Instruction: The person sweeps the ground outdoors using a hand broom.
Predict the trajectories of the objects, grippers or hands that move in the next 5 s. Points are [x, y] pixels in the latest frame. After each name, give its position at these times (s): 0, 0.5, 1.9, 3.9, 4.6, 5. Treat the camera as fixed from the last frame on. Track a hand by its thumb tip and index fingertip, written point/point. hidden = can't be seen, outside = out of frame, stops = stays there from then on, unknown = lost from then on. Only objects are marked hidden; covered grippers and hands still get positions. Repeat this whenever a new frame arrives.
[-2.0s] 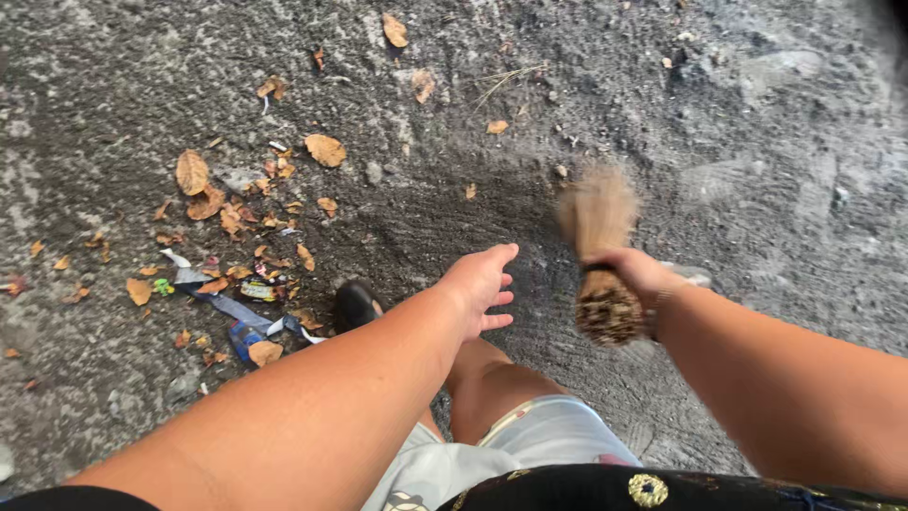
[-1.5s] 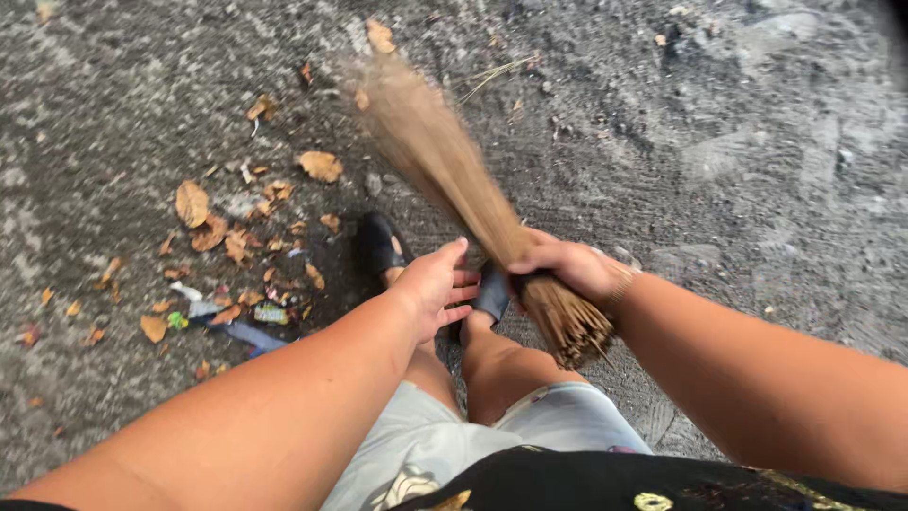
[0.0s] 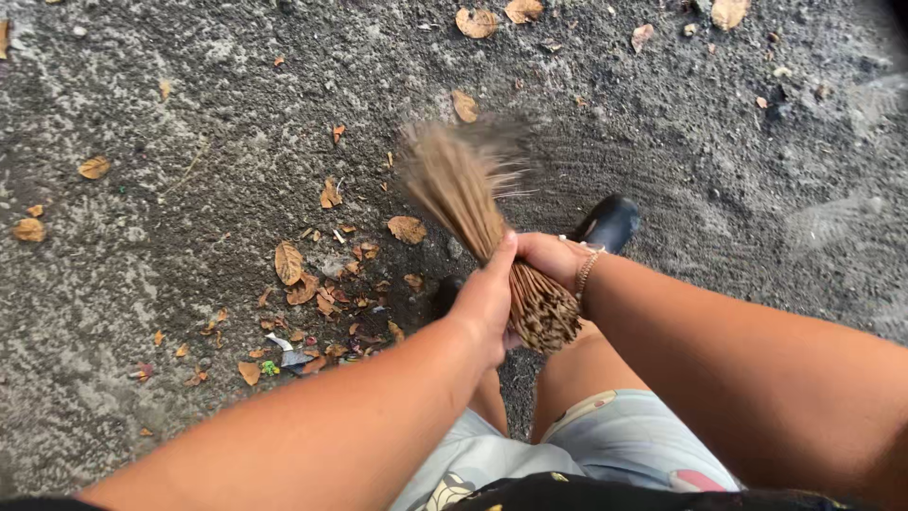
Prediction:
stick hand broom: [490, 234] [794, 110] outside outside outside outside
left hand: [516, 236]/[532, 264] [832, 107]/[841, 154] outside outside outside outside
right hand: [506, 245]/[491, 273] [777, 131]/[730, 150] outside outside outside outside

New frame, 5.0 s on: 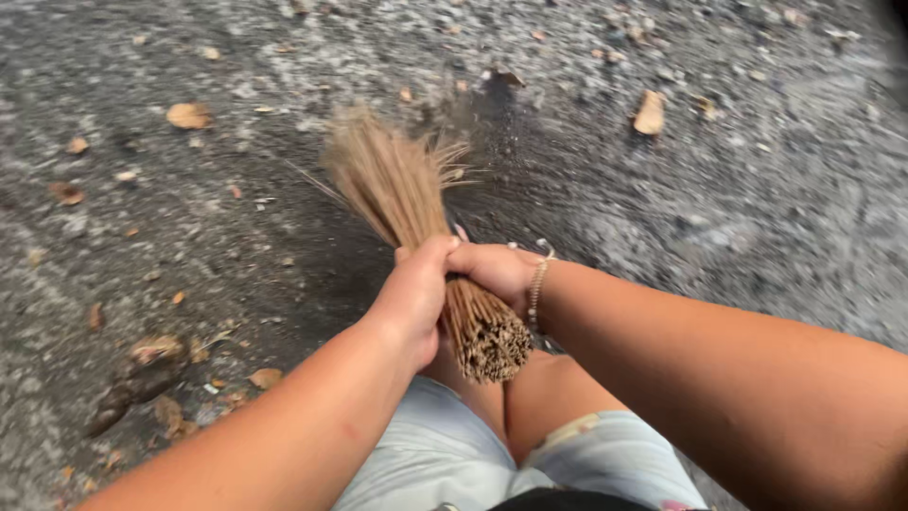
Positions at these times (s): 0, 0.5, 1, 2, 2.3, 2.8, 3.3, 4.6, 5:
stick hand broom: [426, 234] [542, 193] [472, 121] [888, 69] [813, 40] outside outside outside outside
left hand: [456, 234]/[462, 241] [535, 223]/[500, 224] [540, 117]/[451, 137] outside/[866, 96] [846, 39]/[843, 67] outside outside outside outside
right hand: [438, 261]/[413, 283] [511, 223]/[501, 218] [521, 151]/[487, 177] outside/[853, 111] [798, 55]/[754, 89] [864, 1]/[801, 41] outside outside outside

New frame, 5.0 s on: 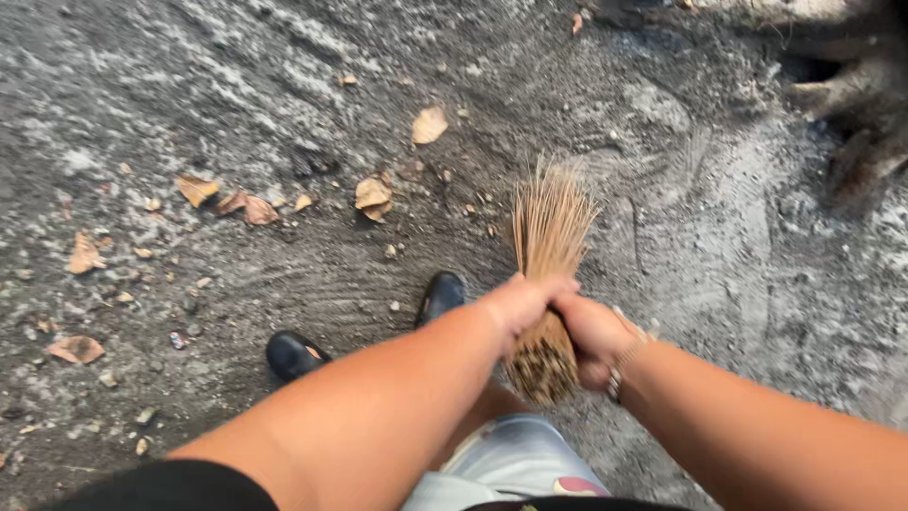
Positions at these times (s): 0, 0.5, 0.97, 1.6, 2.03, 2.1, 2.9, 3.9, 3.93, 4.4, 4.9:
stick hand broom: [546, 270] [344, 293] [521, 282] [531, 278] [401, 278] [431, 270] [352, 300] [336, 307] [296, 317] [313, 246] [183, 292]
left hand: [567, 281]/[559, 290] [402, 290]/[424, 310] [556, 332]/[546, 328] [551, 291]/[567, 313] [481, 302]/[494, 303] [510, 296]/[518, 303] [429, 317]/[434, 326] [76, 362]/[107, 360] [67, 361]/[99, 360] [22, 331]/[57, 332] outside/[28, 360]
right hand: [537, 291]/[504, 313] [387, 316]/[380, 356] [520, 315]/[490, 326] [536, 293]/[523, 304] [461, 300]/[435, 308] [485, 289]/[465, 312] [433, 343]/[415, 307] [358, 340]/[369, 350] [322, 351]/[334, 360] [357, 312]/[373, 288] [221, 326]/[239, 313]

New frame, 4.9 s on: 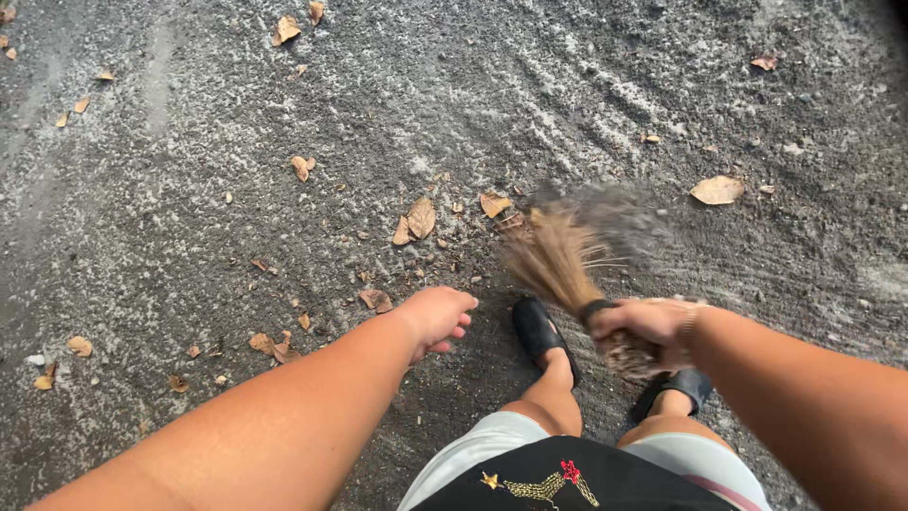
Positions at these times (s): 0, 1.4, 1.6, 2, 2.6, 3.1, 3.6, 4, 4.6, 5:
stick hand broom: [579, 291] outside outside [775, 149] outside [869, 21] outside outside outside outside
left hand: [474, 302]/[471, 306] [653, 192]/[640, 205] [677, 168]/[661, 182] [677, 168]/[665, 184] [650, 71]/[637, 90] [756, 16]/[729, 44] outside outside outside outside
right hand: [613, 329]/[614, 322] outside outside [873, 166]/[820, 157] outside outside outside outside outside outside

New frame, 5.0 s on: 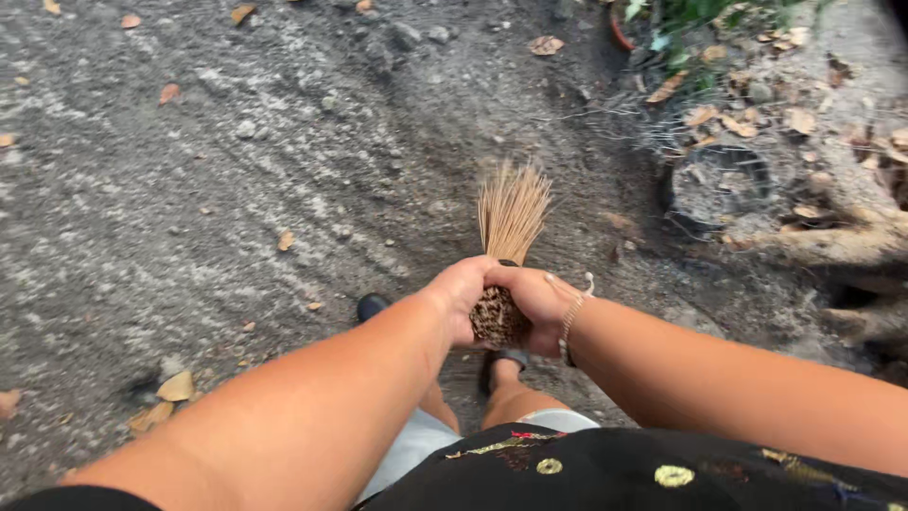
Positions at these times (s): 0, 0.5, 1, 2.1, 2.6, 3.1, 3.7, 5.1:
stick hand broom: [505, 253] [311, 256] [701, 49] outside [804, 89] [784, 102] [780, 128] outside
left hand: [510, 270]/[530, 282] [379, 271]/[392, 277] [716, 86]/[714, 104] outside unknown
right hand: [484, 279]/[473, 284] [365, 278]/[354, 281] [695, 56]/[654, 113] outside [825, 110]/[794, 125] [792, 107]/[768, 129] [788, 123]/[770, 136] outside/[907, 72]

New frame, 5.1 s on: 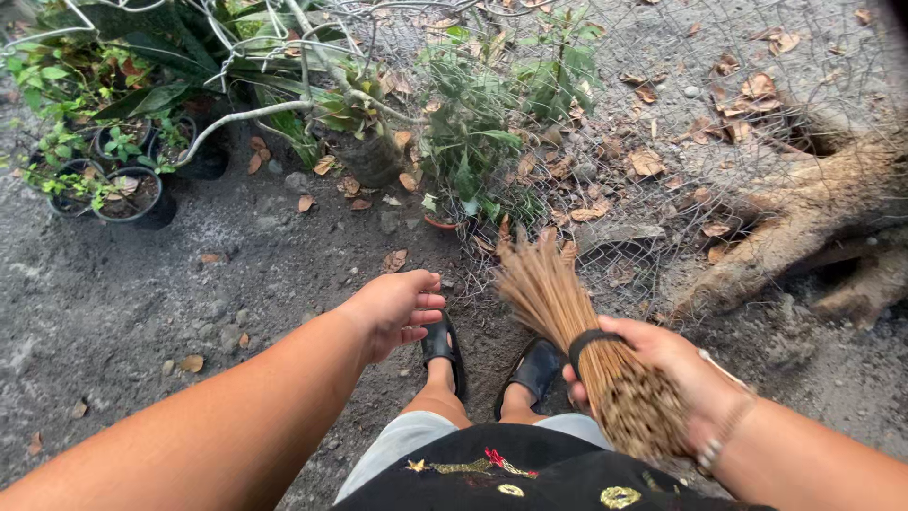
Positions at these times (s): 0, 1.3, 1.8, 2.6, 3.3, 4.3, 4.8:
stick hand broom: [585, 341] [551, 288] [620, 340] [591, 347] [509, 277] [494, 329] [518, 439]
left hand: [433, 276]/[439, 290] [422, 305]/[426, 315] [456, 285]/[459, 293] [450, 283]/[454, 292] [390, 330]/[395, 336] [343, 409]/[352, 411] [251, 480]/[262, 477]
right hand: [607, 316]/[581, 347] [556, 272]/[550, 294] [625, 323]/[619, 360] [594, 323]/[588, 366] [509, 258]/[502, 276] [495, 312]/[491, 330] [555, 508]/[539, 417]

